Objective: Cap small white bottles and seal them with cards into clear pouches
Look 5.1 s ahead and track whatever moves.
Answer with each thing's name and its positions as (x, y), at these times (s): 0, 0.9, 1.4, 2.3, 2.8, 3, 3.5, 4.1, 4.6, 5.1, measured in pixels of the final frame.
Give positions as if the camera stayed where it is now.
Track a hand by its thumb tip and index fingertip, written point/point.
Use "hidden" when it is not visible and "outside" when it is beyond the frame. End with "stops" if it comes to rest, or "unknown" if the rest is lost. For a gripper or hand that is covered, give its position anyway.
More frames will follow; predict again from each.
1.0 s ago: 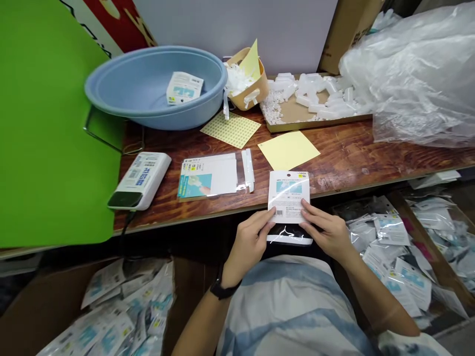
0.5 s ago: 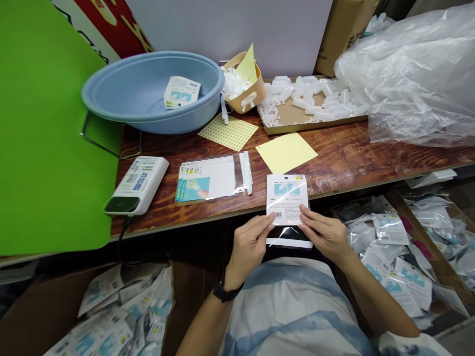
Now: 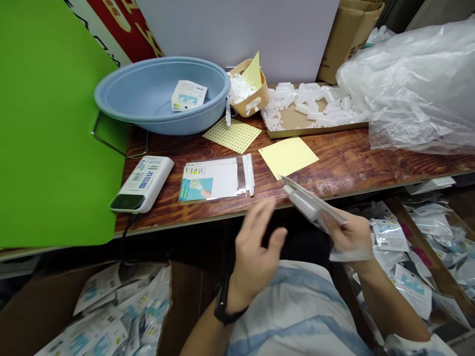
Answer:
clear pouch with card and small white bottles: (312, 206) (298, 238) (290, 253) (287, 215) (284, 197) (283, 198) (284, 201) (284, 202) (284, 202) (285, 210)
left hand: (285, 229)/(279, 198) (272, 215)/(271, 202) (302, 213)/(308, 221) (265, 205)/(273, 206) (260, 210)/(266, 214) (262, 217)/(264, 221) (266, 217)/(265, 223) (264, 215)/(264, 222) (271, 222)/(275, 218) (275, 228)/(276, 213)
right hand: (321, 216)/(310, 209) (309, 237)/(318, 251) (304, 231)/(305, 251) (310, 208)/(304, 204) (308, 212)/(303, 213) (300, 219)/(298, 223) (299, 219)/(299, 230) (300, 221)/(300, 230) (307, 223)/(303, 220) (309, 214)/(306, 212)

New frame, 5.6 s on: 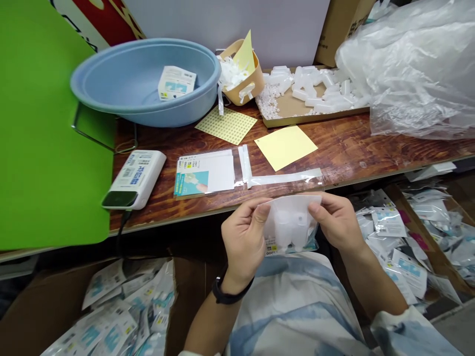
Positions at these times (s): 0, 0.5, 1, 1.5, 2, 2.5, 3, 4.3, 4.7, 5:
clear pouch with card and small white bottles: (290, 222) (291, 241) (285, 238) (289, 237) (285, 230) (281, 223) (283, 187) (288, 202) (285, 208) (292, 226)
left hand: (267, 203)/(271, 202) (263, 211)/(273, 208) (266, 211)/(271, 216) (259, 207)/(264, 201) (262, 211)/(261, 202) (257, 206)/(262, 209) (262, 201)/(266, 203) (270, 210)/(270, 207) (265, 207)/(263, 210) (281, 219)/(288, 216)
right hand: (307, 205)/(294, 201) (312, 212)/(296, 217) (307, 213)/(300, 207) (320, 202)/(310, 204) (318, 201)/(310, 201) (317, 202)/(310, 211) (304, 207)/(303, 211) (298, 221)/(296, 226) (290, 234)/(287, 233) (325, 219)/(327, 207)

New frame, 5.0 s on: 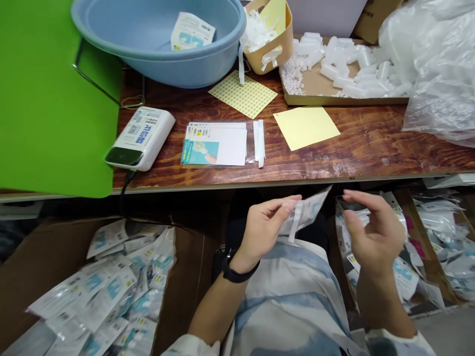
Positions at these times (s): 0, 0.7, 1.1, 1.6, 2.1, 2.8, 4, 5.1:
clear pouch with card and small white bottles: (304, 212) (299, 238) (301, 236) (302, 246) (296, 239) (298, 240) (300, 245) (302, 245)
left hand: (295, 202)/(300, 201) (291, 221)/(301, 217) (300, 236)/(300, 226) (301, 248)/(300, 234) (296, 226)/(299, 226) (295, 222)/(293, 225) (300, 232)/(299, 233) (297, 225)/(298, 230)
right hand: (342, 209)/(345, 197) (298, 219)/(301, 224) (299, 218)/(303, 227) (301, 231)/(303, 234) (303, 235)/(298, 233) (302, 231)/(303, 238) (301, 234)/(305, 241) (308, 234)/(308, 240)

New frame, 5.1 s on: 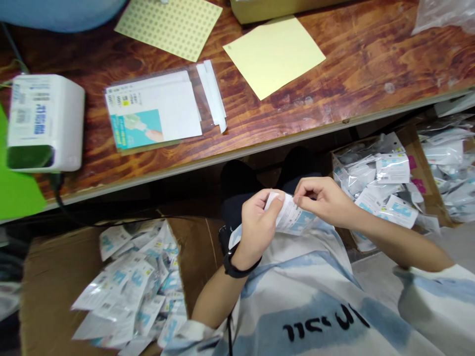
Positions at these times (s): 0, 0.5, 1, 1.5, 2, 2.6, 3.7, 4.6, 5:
clear pouch with card and small white bottles: (291, 214) (294, 214) (288, 200) (309, 147) hidden hidden hidden hidden hidden
left hand: (283, 194)/(285, 199) (287, 196)/(289, 201) (278, 187)/(285, 192) (266, 173)/(289, 174) unknown
right hand: (297, 201)/(298, 207) (290, 204)/(298, 206) (303, 184)/(306, 179) (297, 187)/(269, 187) unknown

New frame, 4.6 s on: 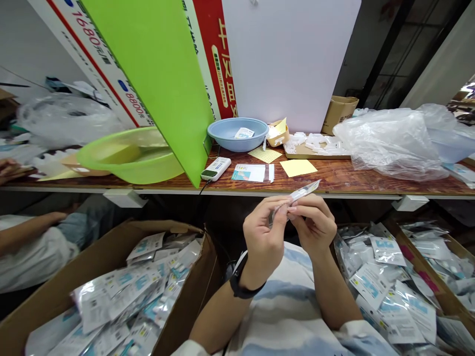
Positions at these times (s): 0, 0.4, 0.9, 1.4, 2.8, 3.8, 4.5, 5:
clear pouch with card and small white bottles: (298, 196) (299, 198) (293, 217) (296, 215) (298, 218) (287, 228) (286, 237) (289, 280)
left hand: (286, 205)/(295, 206) (290, 207)/(299, 210) (294, 208)/(302, 211) (299, 211)/(306, 216) (290, 208)/(295, 211) (289, 215)/(288, 213) (297, 224)/(295, 228) (299, 263)/(295, 266)
right hand: (291, 211)/(289, 212) (294, 212)/(290, 206) (300, 214)/(293, 217) (304, 215)/(303, 219) (296, 212)/(295, 207) (291, 219)/(288, 205) (292, 251)/(285, 239) (296, 282)/(286, 263)

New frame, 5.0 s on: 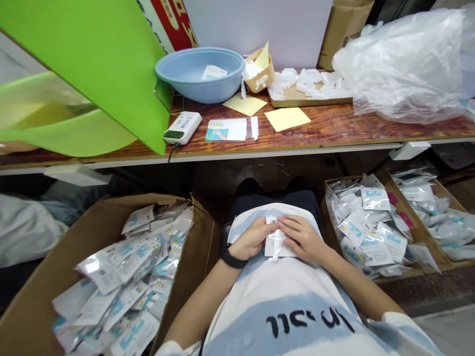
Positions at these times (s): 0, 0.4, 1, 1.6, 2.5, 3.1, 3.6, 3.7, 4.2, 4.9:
clear pouch with card and small white bottles: (278, 238) (278, 237) (281, 238) (283, 235) hidden hidden hidden hidden (251, 161) (217, 92)
left hand: (288, 223)/(284, 225) (285, 226)/(285, 226) (279, 228)/(285, 218) (271, 250)/(284, 232) unknown
right hand: (285, 239)/(275, 223) (290, 241)/(277, 232) (291, 247)/(279, 235) (289, 253)/(283, 247) unknown

